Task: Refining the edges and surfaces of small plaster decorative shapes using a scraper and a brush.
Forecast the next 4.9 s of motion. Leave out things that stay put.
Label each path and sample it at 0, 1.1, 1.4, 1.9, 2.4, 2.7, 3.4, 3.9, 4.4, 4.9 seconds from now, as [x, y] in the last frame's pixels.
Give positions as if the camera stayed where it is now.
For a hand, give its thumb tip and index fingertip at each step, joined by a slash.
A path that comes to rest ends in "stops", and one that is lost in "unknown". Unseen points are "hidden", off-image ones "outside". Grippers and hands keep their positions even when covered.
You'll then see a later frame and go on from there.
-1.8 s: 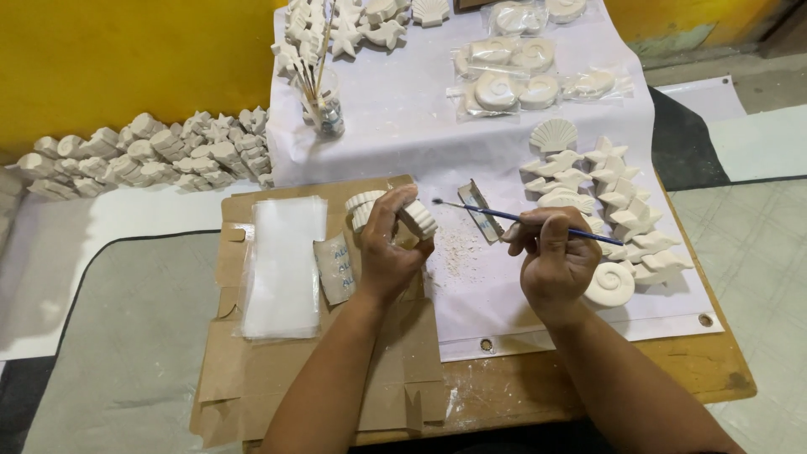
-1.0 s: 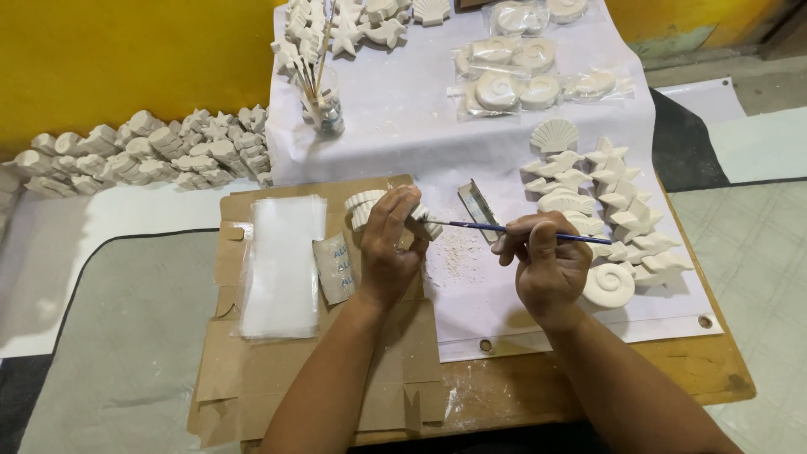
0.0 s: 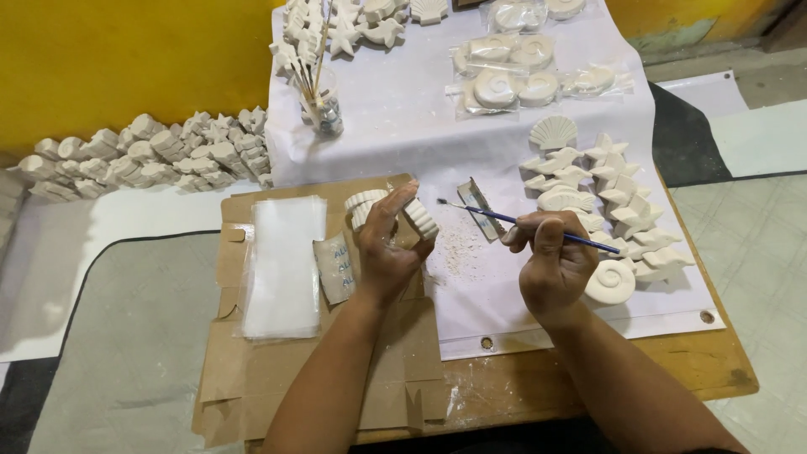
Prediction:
blue-handled paintbrush: [528, 224] [517, 227] [513, 221] [511, 225] [523, 215] [515, 223] [525, 223] [530, 225] [524, 229] [535, 221]
left hand: [437, 228]/[414, 190] [441, 244]/[422, 189] [445, 249]/[430, 186] [446, 245]/[427, 193] [457, 252]/[422, 186] [455, 246]/[424, 192] [451, 242]/[416, 185] [453, 242]/[414, 183] [452, 236]/[422, 188] [444, 231]/[425, 194]
right hand: [560, 221]/[520, 226] [548, 226]/[510, 230] [545, 218]/[506, 223] [546, 222]/[505, 228] [557, 206]/[519, 216] [549, 214]/[511, 225] [561, 208]/[523, 223] [569, 212]/[529, 227] [566, 220]/[526, 231] [577, 210]/[537, 223]

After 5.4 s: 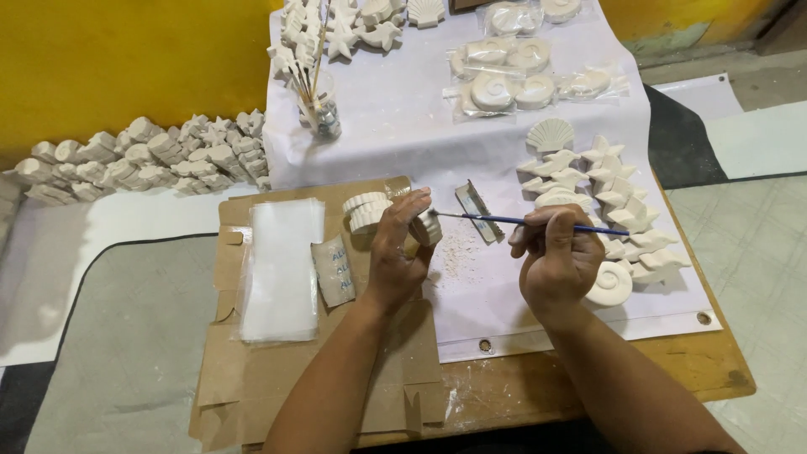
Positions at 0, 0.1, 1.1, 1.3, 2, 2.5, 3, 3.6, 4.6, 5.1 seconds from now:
blue-handled paintbrush: [528, 223] [525, 223] [504, 228] [512, 238] [512, 244] [508, 255] [510, 243] [498, 250] [493, 240] [500, 234]
white plaster scallop shell: [426, 227] [426, 227] [408, 239] [406, 238] [406, 238] [408, 237] [401, 239] [401, 234] [404, 230] [411, 231]
left hand: [441, 231]/[429, 200] [442, 232]/[429, 199] [368, 207]/[426, 215] [362, 207]/[424, 220] [364, 206]/[423, 221] [362, 204]/[428, 221] [373, 205]/[422, 219] [369, 202]/[423, 214] [377, 204]/[423, 209] [384, 205]/[427, 204]
right hand: [571, 209]/[531, 222] [569, 208]/[531, 219] [525, 217]/[492, 227] [534, 222]/[499, 238] [533, 242]/[499, 250] [527, 254]/[491, 257] [529, 243]/[494, 247] [508, 253]/[481, 256] [511, 231]/[482, 249] [519, 221]/[487, 237]

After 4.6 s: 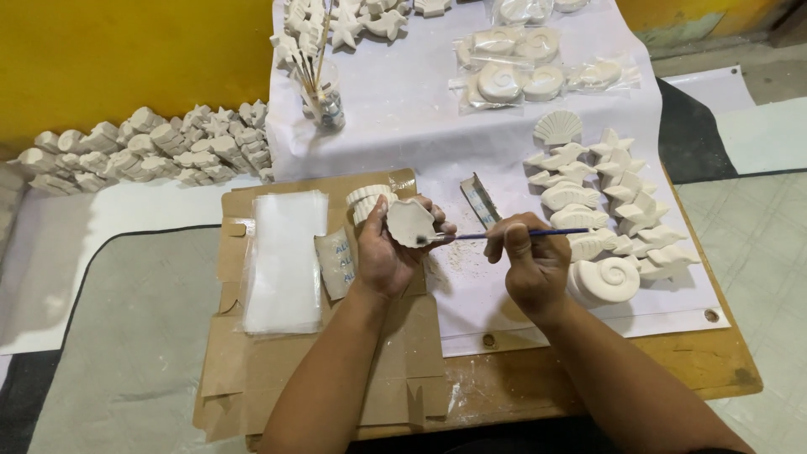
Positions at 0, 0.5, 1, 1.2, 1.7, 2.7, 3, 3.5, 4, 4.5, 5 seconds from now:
blue-handled paintbrush: [502, 235] [509, 228] [505, 225] [495, 230] [493, 229] [510, 229] [510, 231] [509, 233] [514, 240] [511, 250] [520, 258]
white plaster scallop shell: [410, 223] [416, 224] [420, 227] [422, 228] [425, 230] [422, 229] [423, 228] [424, 230] [422, 233] [408, 235] [410, 236]
left hand: [383, 196]/[429, 202] [389, 197]/[433, 197] [395, 198]/[439, 190] [396, 198]/[439, 189] [402, 199]/[445, 191] [396, 196]/[442, 192] [396, 196]/[443, 193] [400, 197]/[445, 192] [405, 203]/[448, 206] [389, 204]/[434, 211] [391, 208]/[435, 221]
right hand: [520, 226]/[490, 243] [529, 215]/[495, 231] [524, 211]/[494, 229] [513, 215]/[484, 233] [510, 221]/[483, 231] [525, 231]/[497, 232] [523, 237]/[494, 234] [519, 239]/[491, 242] [527, 248]/[495, 244] [529, 261]/[494, 258] [542, 266]/[499, 266]

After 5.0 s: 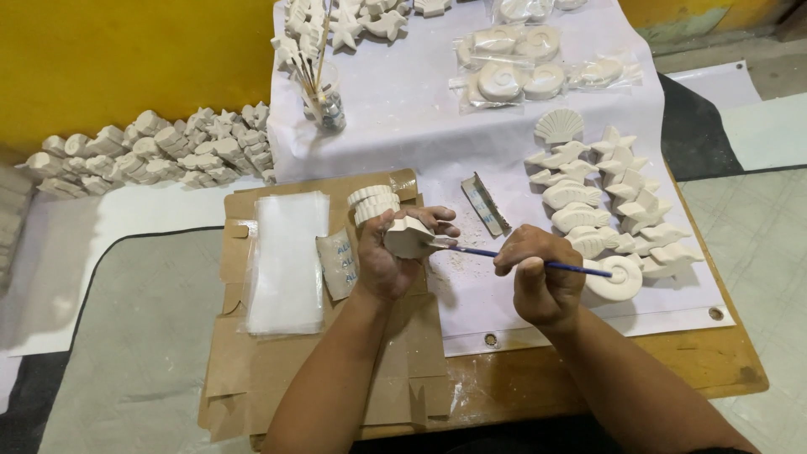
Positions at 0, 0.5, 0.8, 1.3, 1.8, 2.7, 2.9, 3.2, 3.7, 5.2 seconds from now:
blue-handled paintbrush: [517, 257] [512, 247] [510, 244] [489, 249] [487, 231] [505, 237] [501, 233] [510, 227] [479, 212] [541, 216]
white plaster scallop shell: [409, 237] [409, 229] [409, 226] [413, 227] [421, 231] [415, 228] [417, 226] [418, 220] [421, 224] [453, 217]
left hand: [388, 209]/[433, 222] [378, 198]/[420, 205] [375, 197]/[421, 201] [387, 199]/[428, 194] [392, 199]/[439, 201] [391, 209]/[432, 204] [395, 207]/[431, 198] [394, 198]/[425, 191] [395, 196]/[417, 212] [449, 233]/[441, 204]
right hand: [539, 265]/[497, 266] [529, 248]/[495, 256] [522, 243]/[495, 255] [505, 247]/[474, 257] [503, 229]/[470, 234] [519, 227]/[490, 243] [524, 218]/[486, 236] [531, 210]/[500, 231] [458, 227]/[463, 218] [557, 209]/[515, 217]

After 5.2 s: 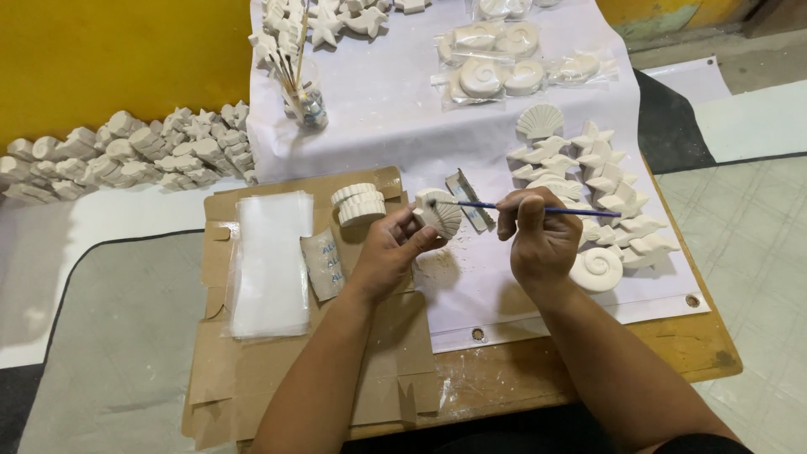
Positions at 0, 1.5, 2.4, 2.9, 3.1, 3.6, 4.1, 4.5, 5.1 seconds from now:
blue-handled paintbrush: [523, 208] [511, 226] [540, 220] [509, 198] [485, 198] [494, 192] [611, 63] [616, 65] [603, 78]
white plaster scallop shell: [438, 212] [433, 208] [432, 206] [422, 202] [434, 207] [433, 217] [565, 110] [586, 96] [579, 103]
left hand: [434, 228]/[425, 199] [430, 223]/[421, 195] [428, 221]/[421, 192] [413, 209]/[410, 189] [427, 215]/[423, 197] [435, 218]/[432, 209] [401, 208]/[406, 202] [380, 195]/[370, 194] [376, 197]/[360, 192]
right hand: [538, 201]/[498, 209] [512, 219]/[487, 237] [525, 207]/[495, 230] [460, 213]/[465, 194] [426, 243]/[452, 190] [425, 242]/[441, 198] [566, 139]/[579, 83] [592, 121]/[594, 76] [583, 133]/[581, 84]

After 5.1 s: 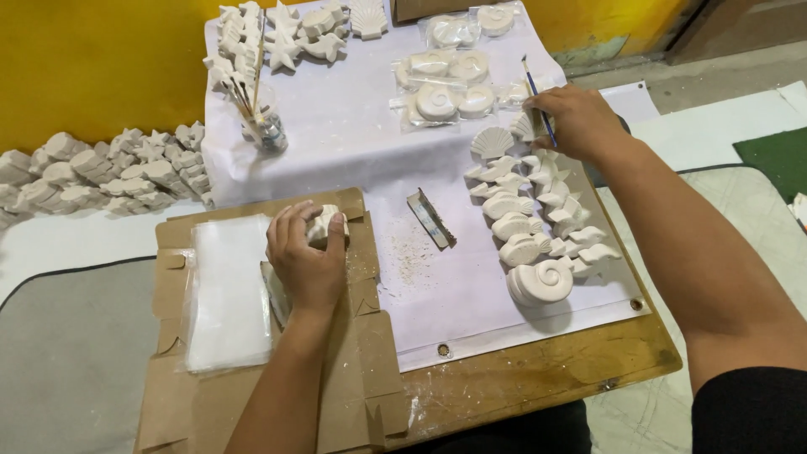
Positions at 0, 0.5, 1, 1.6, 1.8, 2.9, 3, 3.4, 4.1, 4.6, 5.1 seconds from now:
blue-handled paintbrush: [540, 103] hidden [333, 245] [334, 273] stops
white plaster scallop shell: [324, 221] [324, 221] [324, 221] [314, 220] [315, 220] [327, 210] [338, 209] [352, 221] [368, 235] [372, 237] [378, 234]
folded gray sandpaper scraper: [431, 218] [431, 218] [431, 218] [431, 218] [401, 227] [411, 219] [414, 215] [388, 230] [365, 262] [370, 260] [374, 266]
left hand: [336, 217]/[320, 212] [327, 225]/[305, 208] [331, 235]/[330, 214] [348, 227]/[275, 214] [349, 221]/[273, 218] [324, 225]/[334, 205] [318, 218]/[346, 204] [321, 216]/[361, 203] [349, 223]/[387, 207] [350, 235]/[391, 225] [362, 233]/[391, 213]
right hand: [532, 151]/[527, 106] [420, 239]/[423, 205] [382, 246]/[362, 224] [413, 228]/[433, 201] [421, 228]/[427, 211] [410, 205]/[413, 196] [412, 209]/[423, 184] [409, 209]/[409, 190] [380, 238]/[389, 217] [379, 239]/[385, 219] [380, 248]/[387, 228]

